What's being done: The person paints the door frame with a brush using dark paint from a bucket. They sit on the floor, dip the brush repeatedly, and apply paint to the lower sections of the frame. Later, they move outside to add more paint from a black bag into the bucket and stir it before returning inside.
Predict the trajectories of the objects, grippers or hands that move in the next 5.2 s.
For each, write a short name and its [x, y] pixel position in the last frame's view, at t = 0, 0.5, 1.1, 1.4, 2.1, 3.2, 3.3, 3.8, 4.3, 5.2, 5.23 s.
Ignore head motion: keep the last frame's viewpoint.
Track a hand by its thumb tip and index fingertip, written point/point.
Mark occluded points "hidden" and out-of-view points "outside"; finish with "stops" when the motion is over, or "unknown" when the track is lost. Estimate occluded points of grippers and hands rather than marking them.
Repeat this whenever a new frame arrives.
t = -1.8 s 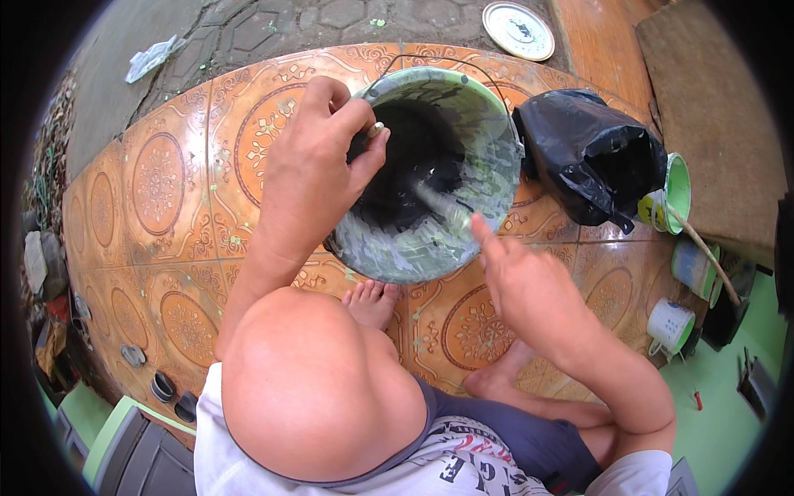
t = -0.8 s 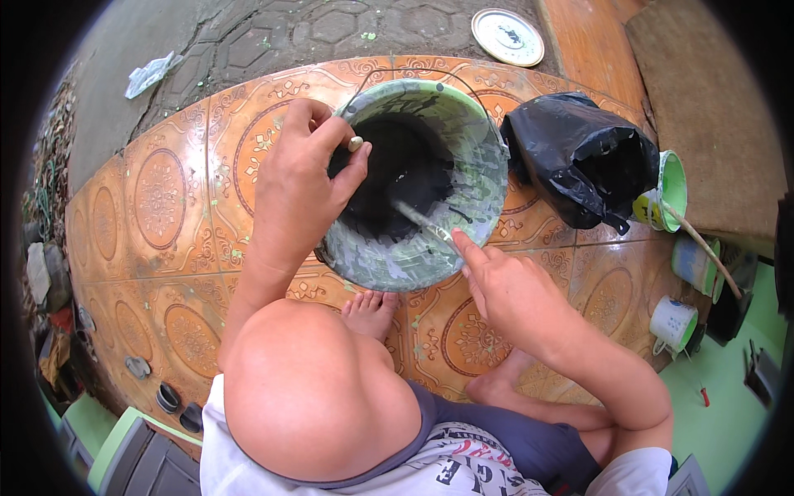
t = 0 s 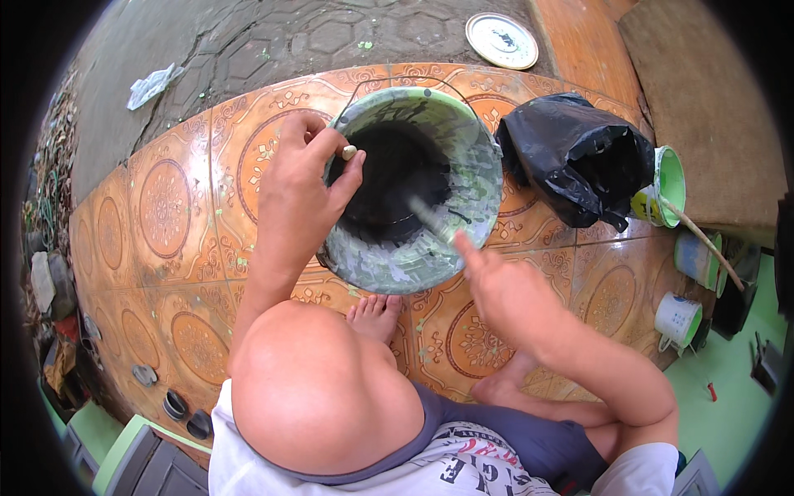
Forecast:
paint-stained green bucket: [407, 190] [405, 193] [406, 194] [405, 192] [408, 196] [388, 185] [390, 187] [371, 184] [369, 184] stops
wooden stirring stick: [450, 234] [457, 240] [474, 215] [465, 203] [465, 216] [452, 179] [432, 202] [418, 191] [431, 195] [395, 85] [395, 85]
small paintbrush: [344, 157] [341, 163] [345, 165] [340, 163] [346, 167] [310, 154] [312, 156] [287, 157] [307, 178] [338, 157] [345, 155]
left hand: [358, 158]/[339, 153] [354, 161]/[335, 159] [357, 164]/[339, 159] [354, 162]/[335, 157] [359, 164]/[340, 159] [326, 156]/[305, 150] [326, 157]/[306, 151] [299, 161]/[282, 156] [308, 176]/[292, 171] [345, 168]/[326, 162] [350, 167]/[330, 161]
right hand: [491, 276]/[475, 228] [494, 279]/[481, 234] [507, 258]/[490, 214] [506, 259]/[480, 209] [508, 260]/[477, 207] [488, 239]/[463, 192] [480, 241]/[454, 196] [443, 241]/[418, 199] [450, 222]/[433, 190] [380, 175]/[364, 139] [379, 182]/[363, 145]

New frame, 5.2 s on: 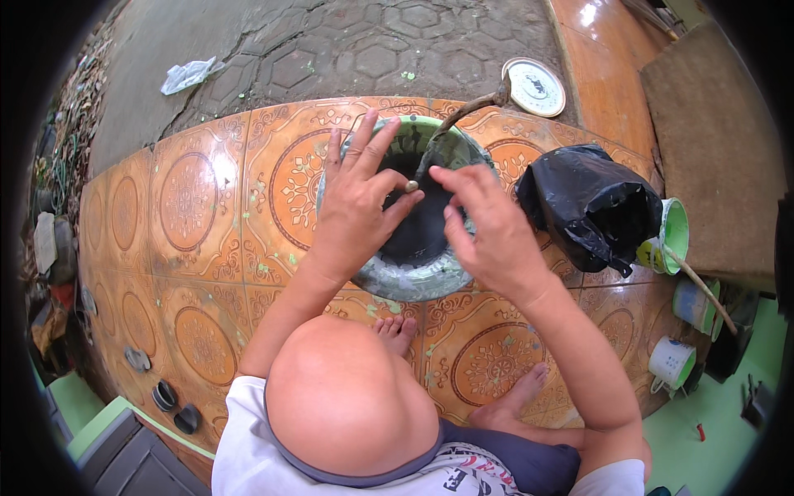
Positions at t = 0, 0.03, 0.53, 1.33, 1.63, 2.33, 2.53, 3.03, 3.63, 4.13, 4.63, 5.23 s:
paint-stained green bucket: [411, 213] [411, 213] [411, 213] [418, 202] [431, 202] [502, 211] hidden hidden hidden hidden hidden hidden
wooden stirring stick: [447, 124] [447, 124] [447, 124] [405, 119] [405, 116] outside hidden hidden hidden hidden hidden hidden
small paintbrush: [411, 187] [417, 186] [450, 205] [506, 181] [539, 166] hidden hidden hidden hidden hidden hidden hidden
left hand: [415, 197]/[399, 190] [420, 197]/[403, 190] [444, 215]/[442, 198] [441, 119]/[427, 100] [454, 108]/[430, 95] unknown
right hand: [451, 211]/[443, 178] [449, 216]/[441, 182] [453, 215]/[461, 194] [511, 182]/[523, 177] [540, 167]/[549, 165] unknown

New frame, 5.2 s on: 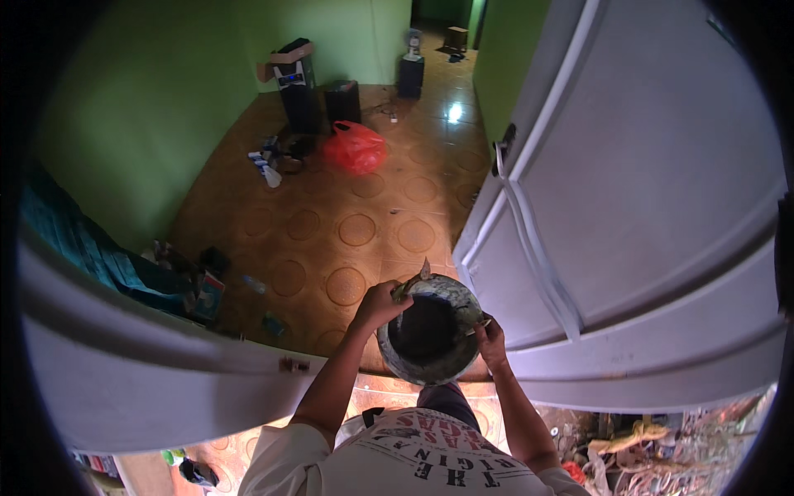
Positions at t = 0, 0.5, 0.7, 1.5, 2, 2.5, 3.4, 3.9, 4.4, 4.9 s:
paint-stained green bucket: [429, 330] [431, 181] [415, 145] [417, 58] [427, 42] [445, 30] [460, 20] [464, 15] [462, 11] [465, 8]
wooden stirring stick: [407, 286] [397, 152] [385, 125] [395, 50] [412, 38] [433, 26] [452, 16] [456, 13] [455, 10] [460, 7]
small paintbrush: [476, 326] [466, 187] [444, 149] [432, 62] [438, 45] [454, 34] [468, 23] [470, 16] [465, 12] [468, 9]
left hand: [412, 298]/[403, 292] [406, 154]/[398, 139] [390, 126]/[385, 116] [401, 49]/[396, 50] [417, 38]/[413, 40] [437, 26]/[437, 28] [454, 16]/[454, 17] [459, 14]/[458, 14] [457, 10]/[457, 10] [461, 7]/[461, 8]
right hand: [476, 323]/[477, 314] [467, 175]/[465, 174] [447, 140]/[447, 140] [434, 58]/[434, 60] [442, 42]/[443, 43] [456, 32]/[457, 34] [469, 22]/[471, 24] [470, 16]/[472, 16] [465, 11]/[466, 12] [468, 8]/[468, 9]

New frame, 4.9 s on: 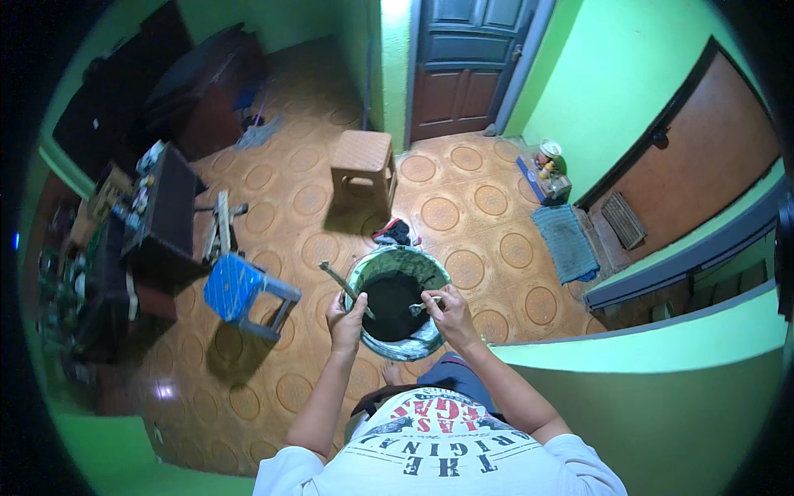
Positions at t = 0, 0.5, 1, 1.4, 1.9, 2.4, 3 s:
paint-stained green bucket: [397, 303] [445, 149] [464, 94] [463, 82] [456, 83] [453, 111] [450, 127]
wooden stirring stick: [349, 290] [408, 139] [437, 88] [441, 80] [438, 81] [438, 112] [439, 120]
small paintbrush: [424, 304] [456, 147] [472, 94] [469, 82] [462, 84] [458, 109] [452, 124]
left hand: [365, 294]/[361, 291] [419, 142]/[416, 143] [445, 89]/[441, 91] [448, 81]/[445, 83] [443, 82]/[442, 83] [442, 112]/[440, 113] [443, 122]/[441, 122]
right hand: [425, 297]/[425, 295] [458, 143]/[459, 149] [476, 94]/[476, 96] [471, 82]/[471, 83] [463, 83]/[462, 84] [459, 108]/[458, 110] [452, 123]/[453, 124]

